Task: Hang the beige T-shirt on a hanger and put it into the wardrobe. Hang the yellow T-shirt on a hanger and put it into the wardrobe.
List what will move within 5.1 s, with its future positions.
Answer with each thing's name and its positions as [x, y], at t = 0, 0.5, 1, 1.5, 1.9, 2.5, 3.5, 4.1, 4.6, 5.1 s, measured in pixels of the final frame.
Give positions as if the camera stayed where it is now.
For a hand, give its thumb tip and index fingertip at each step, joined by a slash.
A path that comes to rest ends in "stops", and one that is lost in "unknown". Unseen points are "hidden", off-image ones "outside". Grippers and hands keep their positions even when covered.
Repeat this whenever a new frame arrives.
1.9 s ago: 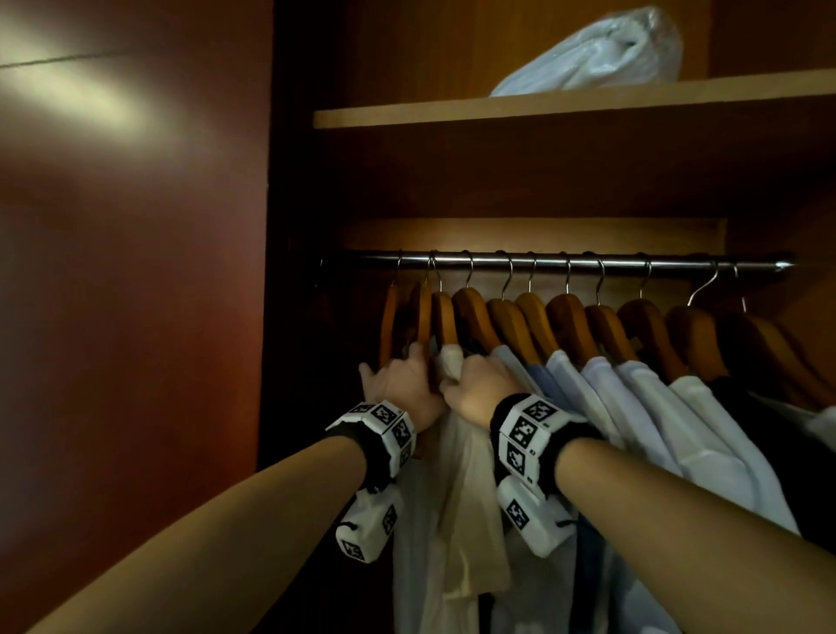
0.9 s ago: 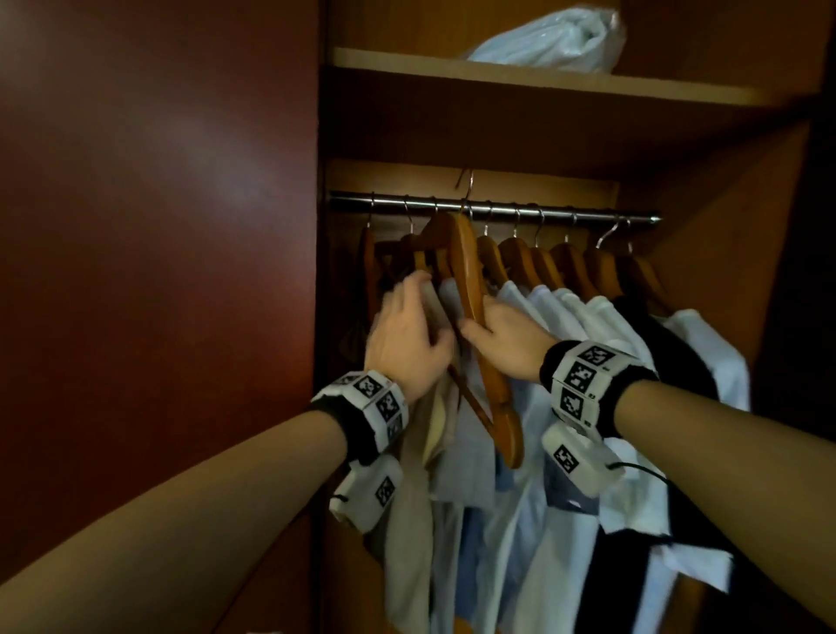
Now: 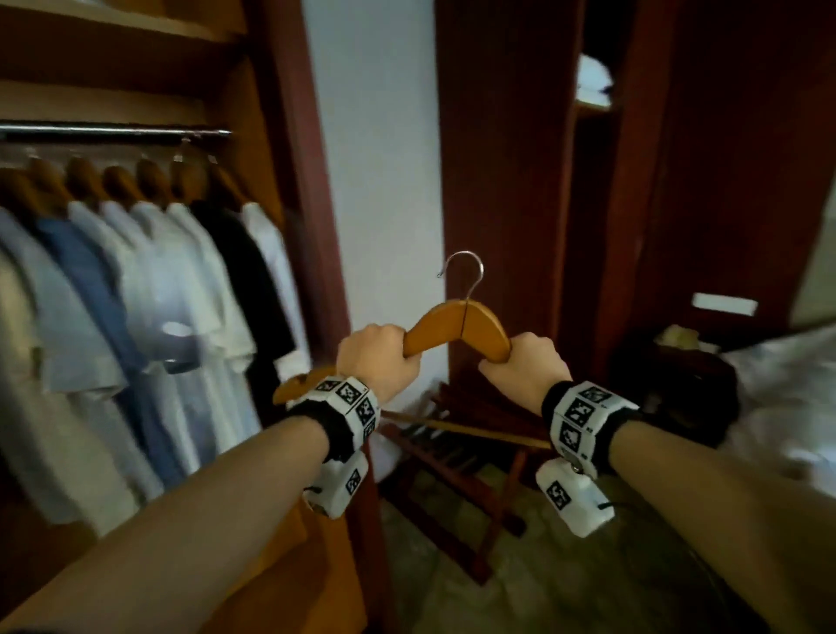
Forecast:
wooden hanger: [460, 327] outside outside hidden hidden hidden outside outside outside outside
left hand: [425, 348]/[410, 361] outside/[835, 505] outside unknown
right hand: [488, 364]/[505, 379] outside outside unknown

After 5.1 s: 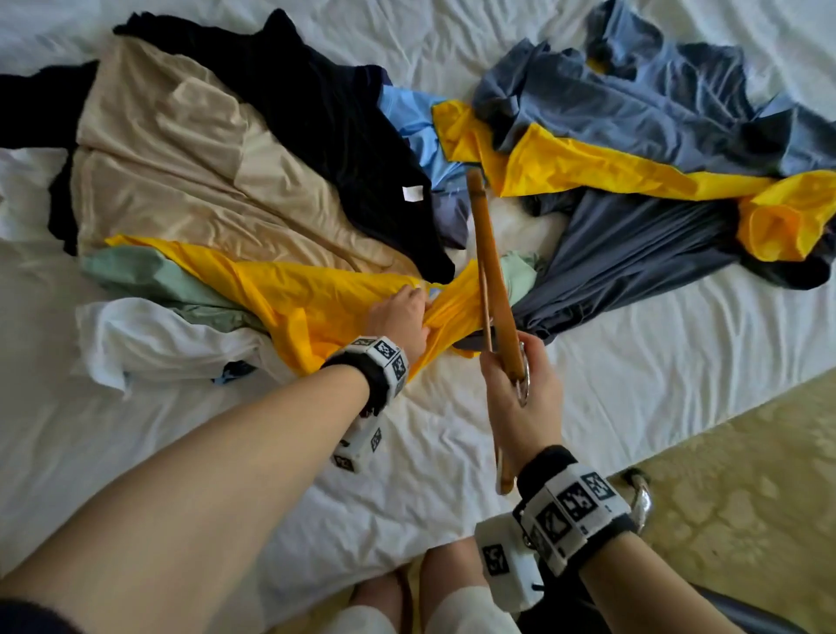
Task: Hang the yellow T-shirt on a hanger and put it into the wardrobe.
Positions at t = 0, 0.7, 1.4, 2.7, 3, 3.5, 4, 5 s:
wooden hanger: [504, 337] [385, 208] hidden hidden hidden hidden hidden hidden
yellow T-shirt: [346, 307] [323, 310] hidden hidden hidden hidden hidden hidden
left hand: [431, 319]/[425, 298] [326, 247]/[357, 240] unknown
right hand: [488, 351]/[492, 337] [393, 273]/[383, 225] unknown

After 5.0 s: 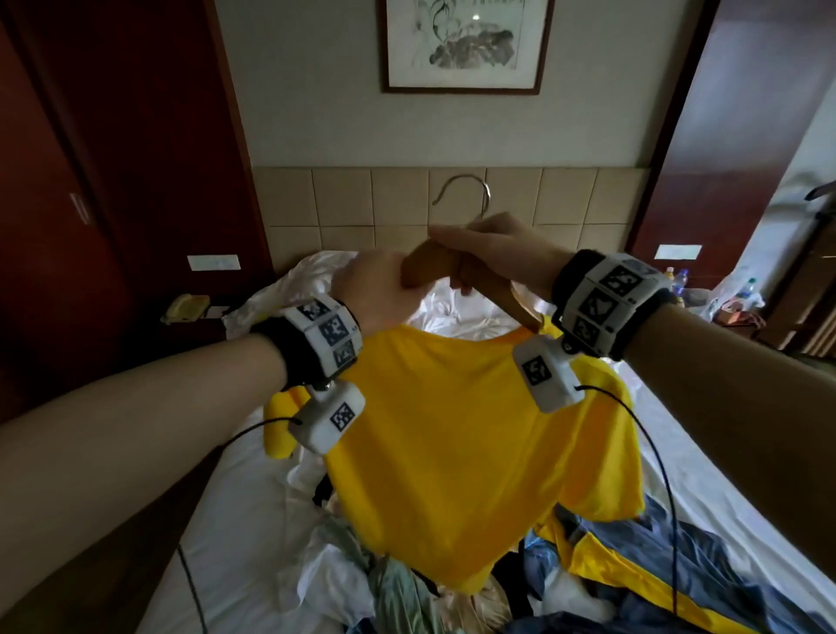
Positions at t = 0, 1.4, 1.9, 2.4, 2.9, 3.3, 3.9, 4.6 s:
wooden hanger: [451, 261] [348, 223] [380, 249] [390, 253] [392, 253] [395, 266] [336, 285] [269, 267]
yellow T-shirt: [457, 444] [386, 400] [384, 422] [399, 439] [391, 440] [389, 447] [359, 472] [356, 497]
left hand: [431, 273]/[407, 293] [349, 251]/[319, 259] [363, 276]/[345, 280] [361, 311]/[350, 274] [239, 422]/[224, 393] [209, 464]/[187, 439] [332, 309]/[310, 270] [260, 299]/[243, 316]
right hand: [431, 226]/[439, 265] [554, 412]/[561, 418] [438, 319]/[450, 265] [419, 278]/[415, 267] [412, 279]/[412, 272] [418, 296]/[419, 294] [362, 312]/[360, 306] [477, 366]/[490, 359]

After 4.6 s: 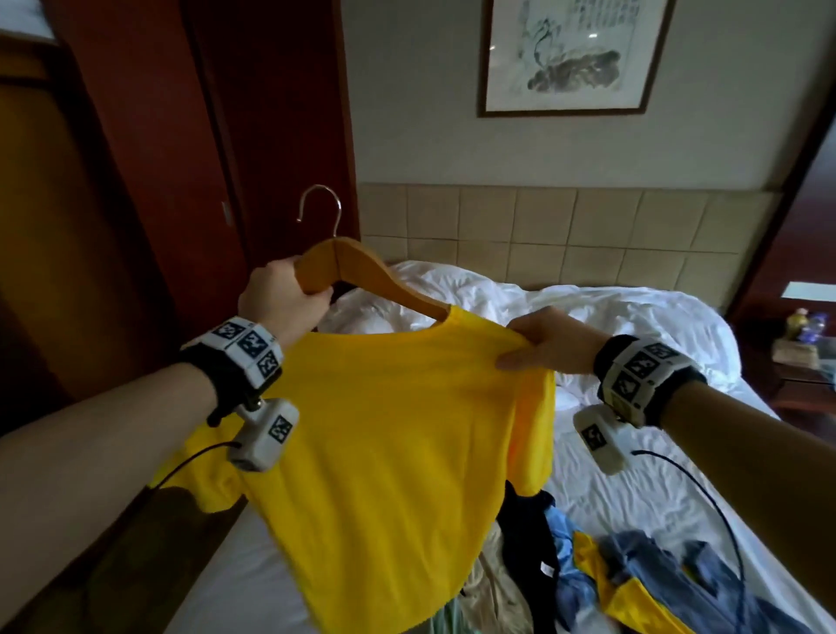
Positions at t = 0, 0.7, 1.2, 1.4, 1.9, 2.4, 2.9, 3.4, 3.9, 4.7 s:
wooden hanger: [340, 264] [367, 271] [269, 252] [156, 250] outside hidden hidden hidden hidden hidden
yellow T-shirt: [379, 451] [409, 456] [361, 427] [316, 429] outside hidden hidden hidden hidden hidden
left hand: [331, 287]/[317, 298] [369, 283]/[348, 295] [268, 279]/[254, 281] [160, 296]/[109, 261] outside unknown
right hand: [499, 366]/[512, 361] [481, 330]/[483, 330] [398, 333]/[416, 342] [286, 326]/[308, 329] outside unknown

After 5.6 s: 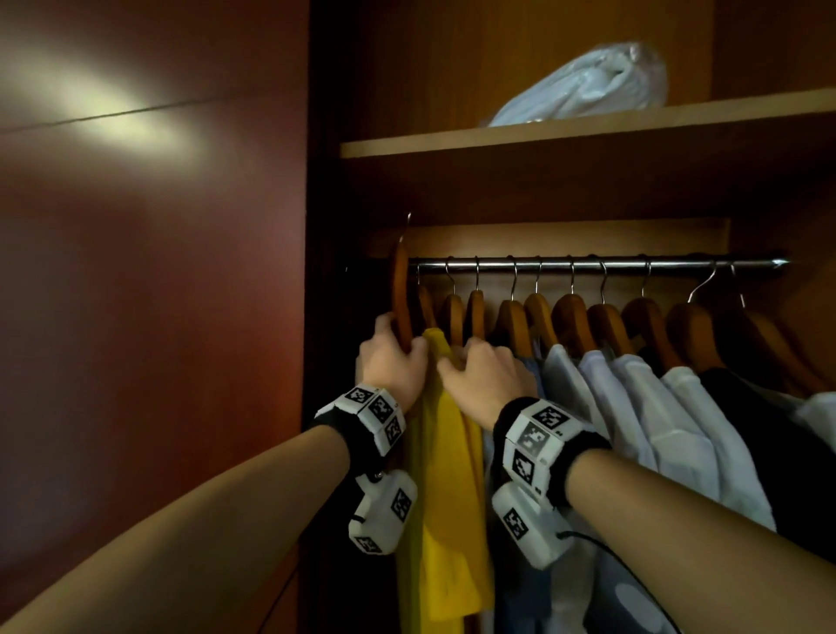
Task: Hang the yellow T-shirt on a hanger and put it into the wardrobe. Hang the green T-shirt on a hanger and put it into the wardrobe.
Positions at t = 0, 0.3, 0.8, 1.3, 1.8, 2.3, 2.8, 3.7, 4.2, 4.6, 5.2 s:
wooden hanger: [401, 290] [415, 330] [375, 524] hidden hidden hidden hidden hidden hidden hidden hidden
left hand: [416, 333]/[391, 311] [421, 403]/[404, 370] [350, 587]/[343, 493] unknown
right hand: [438, 355]/[458, 358] [405, 352]/[432, 381] outside unknown

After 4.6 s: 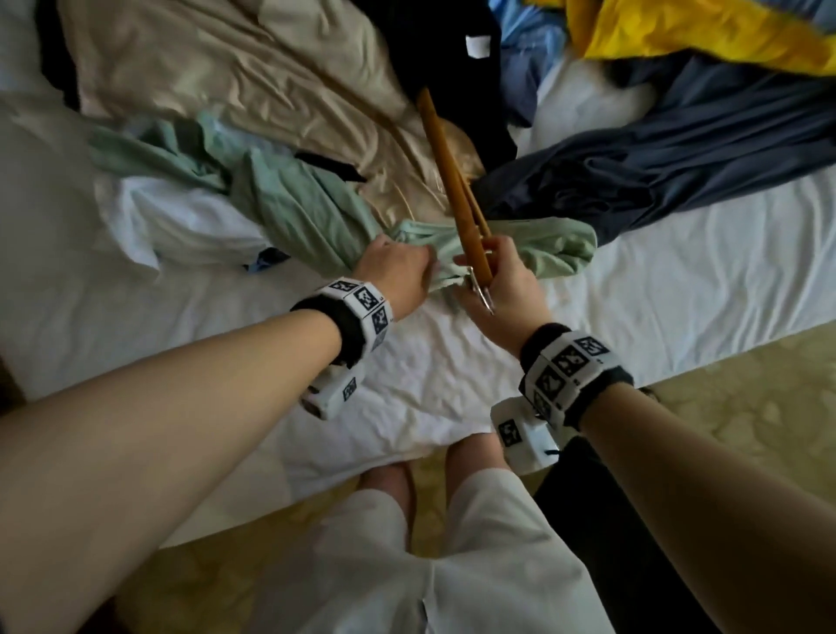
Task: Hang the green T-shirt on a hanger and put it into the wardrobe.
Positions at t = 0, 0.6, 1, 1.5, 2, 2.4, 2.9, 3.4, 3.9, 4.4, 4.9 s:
wooden hanger: [473, 246] [471, 211] outside hidden hidden hidden hidden hidden hidden outside hidden
green T-shirt: [333, 220] [324, 227] [248, 219] [268, 233] [158, 174] [137, 154] [140, 165] [176, 225] [297, 142] [151, 139] [319, 311]
left hand: [435, 259]/[431, 262] outside/[125, 101] [40, 182]/[100, 94] outside outside outside unknown
right hand: [456, 285]/[473, 249] [463, 272]/[472, 237] [502, 94]/[500, 24] unknown

